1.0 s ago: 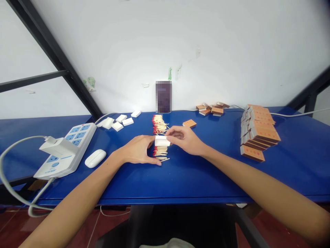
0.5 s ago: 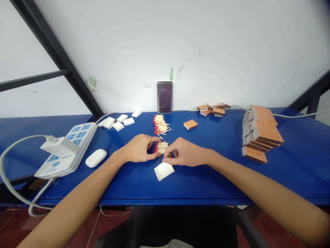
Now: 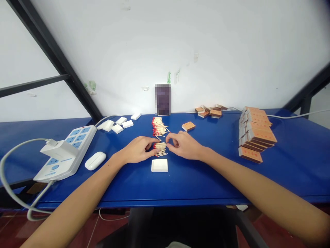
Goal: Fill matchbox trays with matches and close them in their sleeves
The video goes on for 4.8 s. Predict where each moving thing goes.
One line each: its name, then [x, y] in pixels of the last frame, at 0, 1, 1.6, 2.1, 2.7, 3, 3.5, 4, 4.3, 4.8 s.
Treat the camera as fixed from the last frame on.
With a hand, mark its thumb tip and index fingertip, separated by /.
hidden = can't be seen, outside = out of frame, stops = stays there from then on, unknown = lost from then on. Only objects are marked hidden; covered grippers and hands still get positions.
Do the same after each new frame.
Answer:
red-tipped match: hidden hidden hidden hidden hidden hidden hidden [159, 154] [156, 164] hidden
left hand: [160, 150]/[162, 144] [152, 143]/[154, 144] [153, 154]/[155, 156] [153, 151]/[155, 153] [151, 140]/[149, 141] [149, 141]/[147, 142] [151, 152]/[146, 151] [148, 148]/[144, 153] [147, 146]/[144, 150] [149, 147]/[146, 150]
right hand: [168, 145]/[167, 145] [165, 155]/[165, 158] [168, 156]/[169, 158] [166, 153]/[165, 154] [165, 157]/[167, 159] [166, 151]/[166, 153] [166, 152]/[167, 153] [165, 153]/[168, 156] [164, 162]/[165, 164] [165, 152]/[164, 154]

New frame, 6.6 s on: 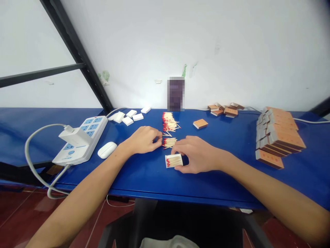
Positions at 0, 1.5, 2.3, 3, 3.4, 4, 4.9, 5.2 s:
red-tipped match: hidden [169, 148] [171, 147] [170, 158] hidden hidden hidden hidden
left hand: [160, 141]/[157, 144] [158, 145]/[159, 148] [164, 155]/[165, 150] [167, 164]/[166, 154] [167, 151]/[160, 149] [161, 147]/[163, 148] [163, 146]/[164, 146] [163, 147]/[166, 149]
right hand: [178, 168]/[177, 160] [176, 149]/[177, 153] [177, 156]/[179, 158] [177, 159]/[180, 163] [177, 147]/[175, 150] [174, 148]/[174, 151] [179, 156]/[182, 159] [176, 143]/[173, 141]

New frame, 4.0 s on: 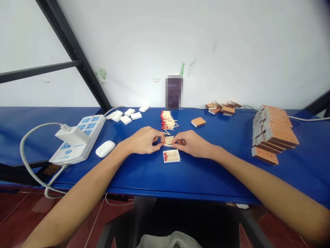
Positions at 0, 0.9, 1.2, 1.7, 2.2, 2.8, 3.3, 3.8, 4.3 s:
right hand: [172, 146]/[173, 149] [177, 154]/[180, 157] [175, 141]/[171, 139] [172, 142]/[171, 143] [174, 150]/[173, 150] [173, 145]/[174, 147] [175, 145]/[175, 146] [179, 142]/[181, 146] [176, 144]/[175, 144]

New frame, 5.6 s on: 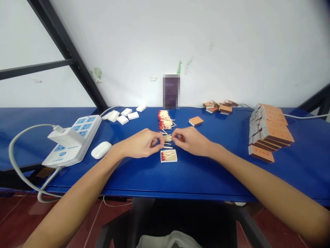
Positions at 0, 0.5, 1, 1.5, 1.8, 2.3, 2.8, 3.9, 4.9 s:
left hand: [162, 148]/[161, 151] [162, 142]/[161, 143] [161, 143]/[163, 144] [162, 143]/[164, 144] [162, 143]/[162, 145] [162, 138]/[163, 138] [160, 136]/[161, 137] [161, 141]/[162, 143] [159, 138]/[162, 139]
right hand: [175, 140]/[174, 143] [171, 146]/[173, 147] [171, 145]/[165, 142] [171, 145]/[168, 143] [171, 144]/[172, 146] [173, 143]/[173, 145] [174, 147]/[175, 148] [172, 144]/[169, 143] [173, 142]/[174, 145]

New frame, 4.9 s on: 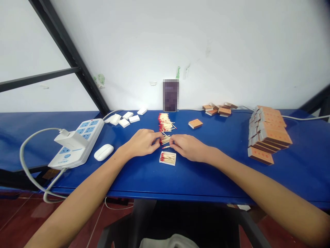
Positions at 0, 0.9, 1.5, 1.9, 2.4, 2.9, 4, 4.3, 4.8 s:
left hand: [159, 141]/[162, 142] [160, 143]/[160, 142] [160, 142]/[159, 142] [160, 142]/[159, 142] [158, 138]/[156, 139] [162, 152]/[163, 153] [161, 153]/[159, 155] [163, 155]/[161, 152] [165, 164]/[163, 149]
right hand: [172, 144]/[173, 148] [171, 140]/[169, 139] [170, 141]/[169, 142] [171, 141]/[170, 142] [171, 151]/[173, 151] [171, 156]/[174, 157] [172, 153]/[168, 148] [171, 169]/[172, 155] [172, 161]/[173, 155]

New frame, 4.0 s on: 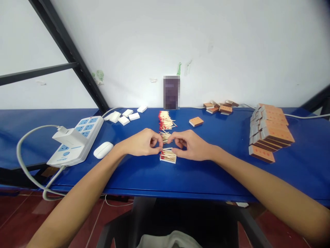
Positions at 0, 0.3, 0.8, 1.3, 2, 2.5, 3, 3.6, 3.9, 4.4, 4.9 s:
white matchbox tray: [168, 156] [168, 156] [170, 154] [170, 154] [172, 151] [172, 151] [172, 151] [172, 151] [172, 151] [167, 150] [167, 150]
left hand: [161, 151]/[159, 153] [163, 152]/[161, 150] [166, 162]/[163, 147] [165, 153]/[156, 148] [159, 143]/[161, 142] [161, 144]/[162, 144] [162, 145]/[162, 144] [162, 143]/[162, 142] [173, 159]/[167, 147] [165, 150]/[160, 145] [158, 137]/[156, 138]
right hand: [172, 151]/[168, 146] [171, 167]/[172, 153] [173, 159]/[174, 153] [173, 162]/[172, 154] [173, 141]/[171, 142] [172, 141]/[173, 144] [176, 148]/[178, 151] [172, 140]/[169, 142] [172, 140]/[169, 143] [174, 138]/[174, 140] [171, 142]/[172, 146]

